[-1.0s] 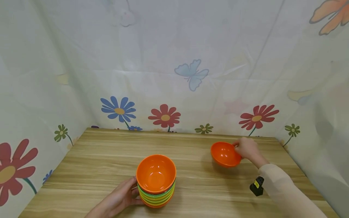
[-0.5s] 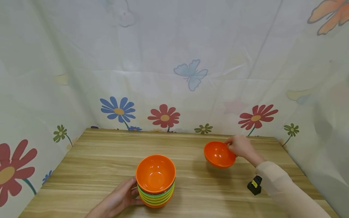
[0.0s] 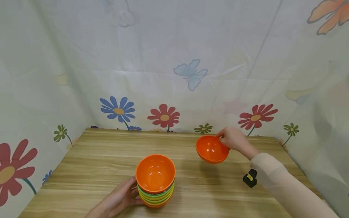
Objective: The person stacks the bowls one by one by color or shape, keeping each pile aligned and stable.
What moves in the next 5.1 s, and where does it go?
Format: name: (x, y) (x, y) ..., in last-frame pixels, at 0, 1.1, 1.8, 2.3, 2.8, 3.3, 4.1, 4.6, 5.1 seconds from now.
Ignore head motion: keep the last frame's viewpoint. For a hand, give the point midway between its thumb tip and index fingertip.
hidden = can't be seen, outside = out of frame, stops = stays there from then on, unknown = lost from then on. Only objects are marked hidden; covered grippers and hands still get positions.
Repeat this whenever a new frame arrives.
orange plastic bowl: (212, 150) (193, 144) (170, 149) (160, 158) (156, 168) stops
right hand: (220, 138) (201, 129) (178, 132) (168, 140) (164, 149) stops

